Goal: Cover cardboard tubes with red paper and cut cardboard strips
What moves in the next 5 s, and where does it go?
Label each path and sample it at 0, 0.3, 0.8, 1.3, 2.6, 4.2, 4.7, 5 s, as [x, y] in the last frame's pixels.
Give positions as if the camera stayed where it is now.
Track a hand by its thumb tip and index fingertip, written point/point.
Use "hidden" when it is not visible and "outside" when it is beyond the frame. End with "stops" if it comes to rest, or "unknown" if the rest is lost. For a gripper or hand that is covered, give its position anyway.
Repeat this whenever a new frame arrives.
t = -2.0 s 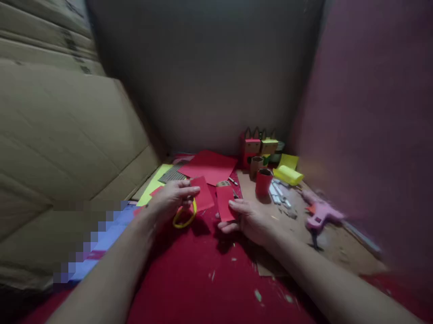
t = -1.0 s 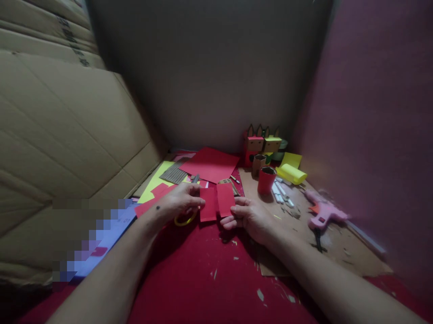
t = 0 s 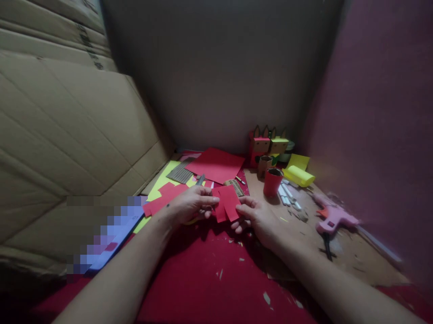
small red paper piece: [219, 207] [219, 211] [170, 177] stops
small red paper piece: [230, 202] [226, 207] [175, 178] stops
red and yellow scissors: [197, 187] [197, 187] [197, 187] [197, 187] [185, 195] [196, 208] stops
long red paper strip: hidden [178, 208] [178, 208] [178, 208] [177, 211] [210, 174] [214, 178] [218, 186]
brown cardboard tube: [235, 187] [235, 187] [235, 187] [235, 187] [235, 187] [241, 189] [246, 182] [249, 178]
left hand: [222, 201]/[219, 204] [225, 206]/[219, 213] [167, 179]/[164, 180] [162, 209]/[163, 206] [173, 208]/[170, 205] [204, 177]/[201, 164] [209, 186]/[212, 180] [210, 192]/[216, 186]
right hand: [235, 208]/[233, 205] [230, 211]/[229, 213] [229, 213]/[227, 215] [227, 223]/[224, 221] [197, 211]/[197, 213] [247, 193]/[243, 186] unknown

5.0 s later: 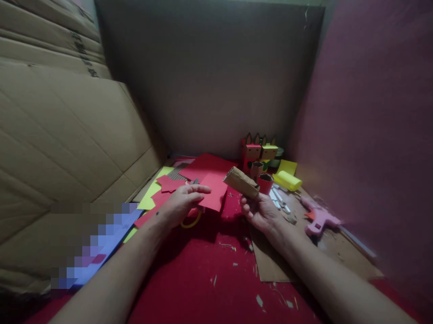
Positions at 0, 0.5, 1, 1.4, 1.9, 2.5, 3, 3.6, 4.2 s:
long red paper strip: [212, 192] [217, 197] [212, 183] [213, 189] [214, 184] [212, 190] [215, 207] [221, 207] [220, 196]
brown cardboard tube: [242, 184] [236, 186] [244, 182] [242, 183] [243, 182] [243, 181] [229, 192] [235, 186] [231, 191]
left hand: [204, 198]/[210, 192] [209, 210]/[220, 186] [211, 185]/[211, 195] [210, 184]/[207, 205] [202, 178]/[192, 207] [190, 180]/[175, 198] [195, 184]/[196, 190] [204, 210]/[221, 204] [218, 198]/[214, 181]
right hand: [247, 193]/[244, 192] [242, 196]/[239, 195] [247, 195]/[244, 191] [246, 196]/[244, 192] [247, 196]/[244, 192] [247, 194]/[243, 185] [234, 203]/[226, 193] [240, 198]/[232, 188] [236, 204]/[232, 201]

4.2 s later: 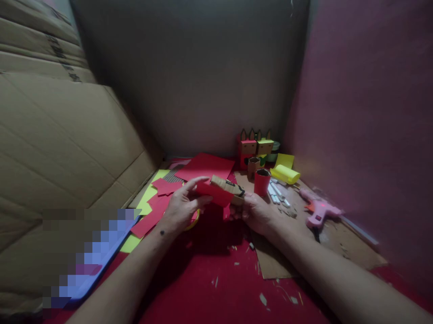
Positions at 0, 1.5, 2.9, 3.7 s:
long red paper strip: [216, 195] [220, 178] [222, 192] [225, 202]
brown cardboard tube: [227, 189] [234, 161] [224, 181] [225, 186]
left hand: [214, 198]/[209, 180] [206, 201]/[204, 197] [213, 201]/[209, 177] [215, 204]/[216, 209]
right hand: [233, 202]/[229, 199] [248, 186]/[250, 183] [231, 196]/[227, 185] [237, 201]/[233, 186]

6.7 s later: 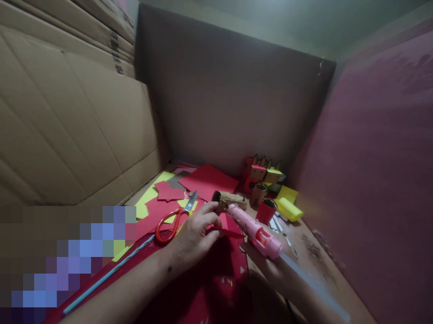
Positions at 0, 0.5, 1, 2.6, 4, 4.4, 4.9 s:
long red paper strip: [227, 226] [228, 225] [226, 221] [222, 218] [216, 207] [216, 209] [228, 227]
brown cardboard tube: [229, 201] [228, 200] [225, 198] [221, 195] [213, 187] [214, 186] [229, 195]
pink hot glue gun: hidden [256, 231] [260, 229] [265, 224] [311, 234] [311, 255] [320, 262]
left hand: [217, 229]/[220, 236] [217, 227]/[220, 234] [216, 222]/[219, 228] [212, 216]/[212, 219] [209, 204]/[207, 209] [212, 205]/[207, 209] [219, 217]/[215, 221]

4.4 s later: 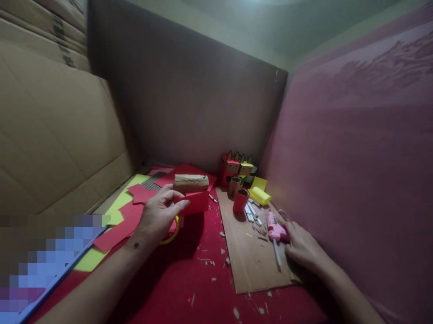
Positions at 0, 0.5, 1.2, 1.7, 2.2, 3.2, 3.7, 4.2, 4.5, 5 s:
long red paper strip: [195, 202] [206, 216] [204, 212] [205, 217] [205, 218] [208, 218] [206, 220] [205, 221] [206, 219] [202, 225]
brown cardboard tube: [191, 183] [205, 188] [211, 191] [205, 195] [206, 196] [211, 195] [208, 197] [208, 198] [209, 198] [203, 203]
left hand: [191, 199]/[186, 204] [198, 208]/[194, 212] [200, 206]/[192, 194] [202, 209]/[189, 191] [202, 209]/[190, 192] [200, 206]/[193, 202] [200, 207]/[199, 212] [199, 208]/[202, 210] [201, 209]/[203, 211] [207, 210]/[208, 201]
right hand: [291, 241]/[282, 230] [226, 202]/[224, 192] [221, 204]/[216, 194] [221, 213]/[211, 203] [217, 209]/[211, 202] [221, 206]/[216, 201] [219, 209]/[216, 203] [219, 210]/[216, 204] [220, 209]/[218, 205] [214, 214]/[210, 208]

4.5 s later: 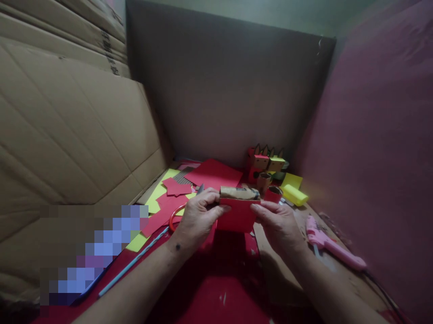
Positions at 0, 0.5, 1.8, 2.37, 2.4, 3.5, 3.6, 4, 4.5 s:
left hand: [231, 205]/[232, 206] [237, 207]/[238, 197] [234, 204]/[238, 194] [241, 210]/[244, 200] [241, 210]/[244, 200] [236, 206]/[237, 196] [235, 204]/[238, 195] [232, 202]/[237, 192] [228, 204]/[230, 197]
right hand: [251, 207]/[248, 201] [246, 211]/[241, 204] [246, 211]/[241, 199] [244, 214]/[242, 200] [244, 214]/[242, 200] [250, 208]/[241, 195] [252, 207]/[242, 194] [256, 203]/[246, 194] [254, 206]/[253, 195]

